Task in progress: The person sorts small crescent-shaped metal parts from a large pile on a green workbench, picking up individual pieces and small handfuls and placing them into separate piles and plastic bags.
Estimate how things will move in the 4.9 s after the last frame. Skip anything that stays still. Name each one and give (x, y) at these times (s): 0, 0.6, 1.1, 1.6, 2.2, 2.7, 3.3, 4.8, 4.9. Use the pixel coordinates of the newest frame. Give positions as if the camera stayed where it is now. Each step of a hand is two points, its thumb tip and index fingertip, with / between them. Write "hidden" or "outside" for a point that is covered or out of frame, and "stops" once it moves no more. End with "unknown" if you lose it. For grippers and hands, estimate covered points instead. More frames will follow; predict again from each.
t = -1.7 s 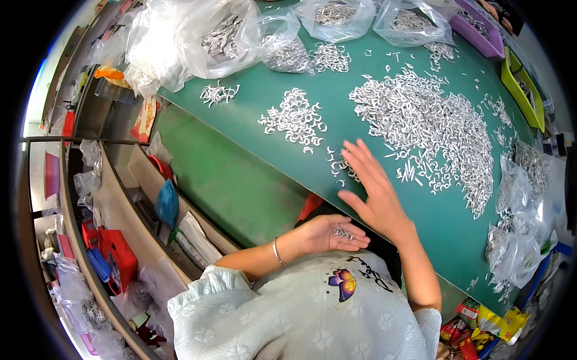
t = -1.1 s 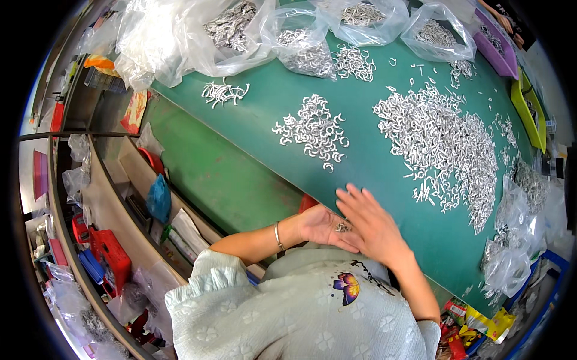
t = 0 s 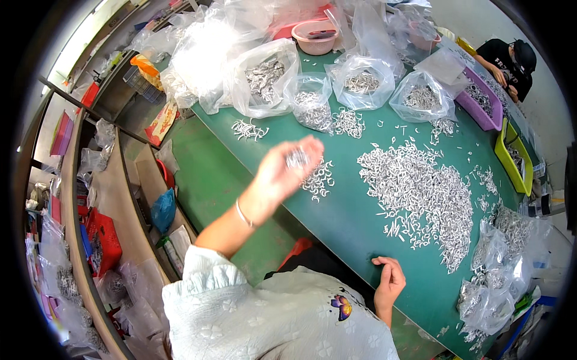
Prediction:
small pile of crescent-shaped metal parts: (318, 180) (318, 180) (312, 169) (309, 169) (304, 166) (295, 157) stops
left hand: (296, 145)/(311, 139) (294, 67)/(309, 73) (301, 185)/(294, 160) (307, 186)/(309, 162) (308, 184)/(309, 165) (320, 183)/(324, 170) (320, 179)/(321, 173) (303, 234)/(321, 253) (302, 226)/(323, 243)
right hand: (386, 263)/(378, 260) (383, 262)/(377, 258) (341, 225)/(343, 200) (328, 179)/(328, 166) (328, 176)/(327, 173) (332, 176)/(331, 175) (335, 177)/(332, 173) (323, 213)/(324, 189) (324, 220)/(325, 193)

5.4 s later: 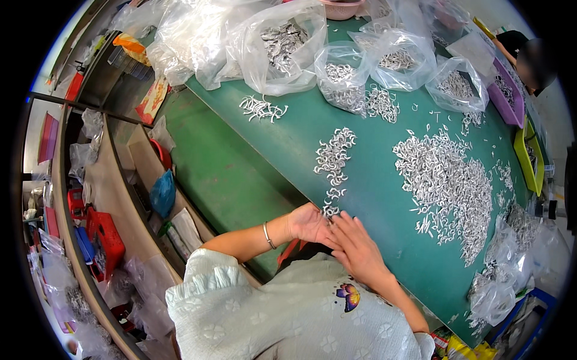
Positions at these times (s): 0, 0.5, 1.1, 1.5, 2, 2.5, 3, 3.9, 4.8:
handful of crescent-shaped metal parts: (332, 205) (320, 221) (322, 224) (306, 96) hidden hidden hidden hidden hidden
handful of crescent-shaped metal parts: hidden hidden hidden hidden hidden (334, 168) (327, 182) (320, 218) (319, 219)
small pile of crescent-shaped metal parts: (334, 154) (334, 154) (334, 154) (334, 154) (334, 154) (335, 152) (319, 166) (323, 172) (323, 172)
left hand: (330, 195)/(353, 215) (330, 198)/(348, 213) (327, 214)/(338, 224) (311, 84)/(326, 85) (333, 48)/(344, 45) (294, 188)/(276, 170) (295, 185)/(277, 168) (330, 199)/(346, 212) (333, 203)/(342, 214)
right hand: (335, 254)/(331, 228) (328, 247)/(324, 219) (335, 246)/(330, 237) (352, 230)/(348, 224) (353, 229)/(348, 224) (340, 150)/(343, 126) (326, 179)/(323, 151) (327, 255)/(321, 233) (328, 250)/(319, 231)

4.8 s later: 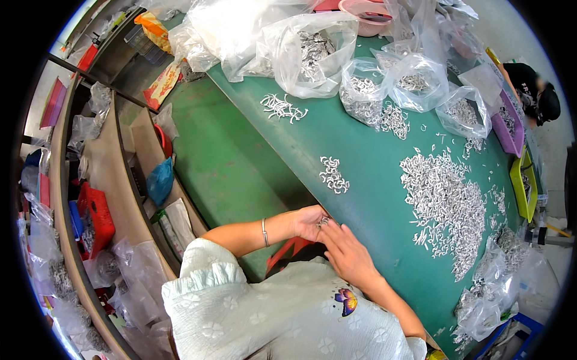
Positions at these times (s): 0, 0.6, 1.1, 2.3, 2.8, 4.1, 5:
handful of crescent-shaped metal parts: (322, 222) (325, 137) hidden hidden hidden hidden hidden
small pile of crescent-shaped metal parts: (334, 175) (334, 175) (334, 175) (295, 190) (307, 188) hidden hidden
left hand: (336, 209)/(344, 220) (329, 116)/(341, 122) (369, 69)/(370, 74) (294, 180)/(297, 164) (297, 177)/(303, 166) (405, 180)/(417, 169) (427, 208)/(445, 187)
right hand: (328, 253)/(322, 233) (359, 239)/(355, 227) (361, 238)/(356, 228) (298, 177)/(287, 176) (316, 157)/(297, 160) (412, 242)/(429, 229) (446, 219)/(466, 203)

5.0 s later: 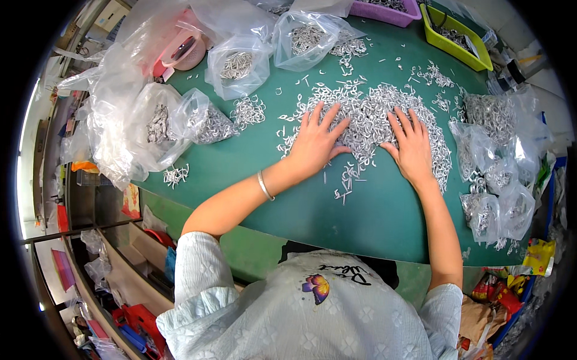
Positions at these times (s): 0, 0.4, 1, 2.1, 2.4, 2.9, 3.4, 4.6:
left hand: (348, 152)/(348, 120) (361, 132)/(360, 105) (355, 193)/(367, 165) (342, 210)/(356, 191) (349, 217)/(366, 200) (332, 223)/(345, 204) (347, 242)/(359, 225) (334, 229)/(346, 212)
right hand: (382, 144)/(390, 113) (373, 140)/(380, 115) (373, 194)/(373, 169) (390, 206)/(392, 188) (383, 220)/(387, 195) (379, 229)/(388, 202) (368, 257)/(375, 225) (356, 219)/(354, 191)

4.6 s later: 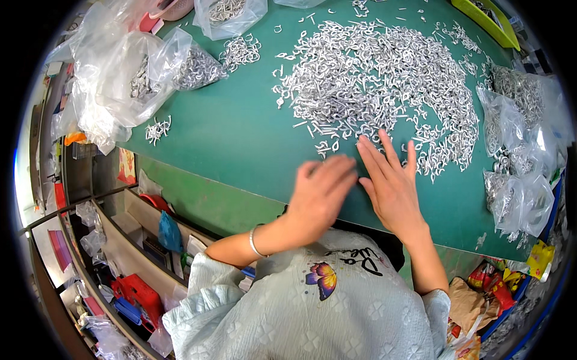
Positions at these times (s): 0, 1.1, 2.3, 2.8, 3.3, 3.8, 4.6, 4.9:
small interlocked metal parts: hidden hidden hidden (417, 174) (410, 194) (403, 206) stops
small cluster of oval metal parts: hidden (375, 191) hidden hidden (383, 199) stops
left hand: (339, 194)/(354, 173) (353, 206)/(374, 192) (389, 224)/(405, 206) (396, 191)/(407, 179) (401, 198)/(409, 189) (397, 203)/(397, 202) (398, 204)/(411, 202) (394, 206)/(400, 204)
right hand: (366, 183)/(366, 148) (399, 214)/(404, 193) (405, 201)/(411, 177) (415, 192)/(418, 179) (410, 198)/(413, 192) (412, 209)/(410, 202) (412, 220)/(413, 213) (412, 220)/(413, 212)

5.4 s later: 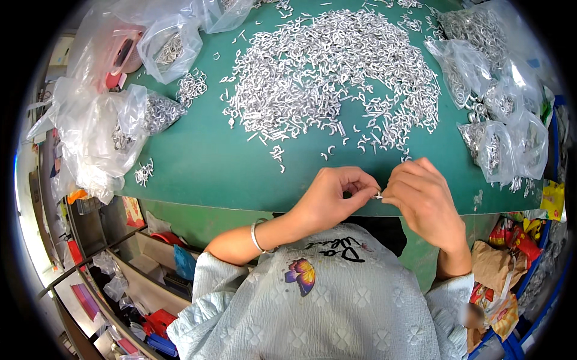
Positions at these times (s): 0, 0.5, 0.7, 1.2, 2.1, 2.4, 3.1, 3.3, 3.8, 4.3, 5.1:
small interlocked metal parts: (380, 195) (367, 178) hidden hidden hidden hidden hidden hidden hidden hidden hidden
left hand: (370, 191)/(373, 189) (337, 147)/(337, 139) (317, 150)/(320, 139) (266, 239)/(266, 235) (335, 220)/(340, 209) (281, 234)/(282, 225) (266, 259)/(266, 256) (267, 249)/(267, 246) (310, 208)/(304, 193) (314, 194)/(311, 181) (328, 211)/(323, 207)
right hand: (392, 199)/(393, 196) (381, 183)/(378, 178) (376, 193)/(372, 184) (381, 259)/(401, 247) (393, 244)/(413, 238) (387, 244)/(409, 234) (387, 247)/(409, 233) (389, 249)/(411, 234) (400, 219)/(410, 209) (390, 243)/(407, 223) (378, 247)/(393, 224)

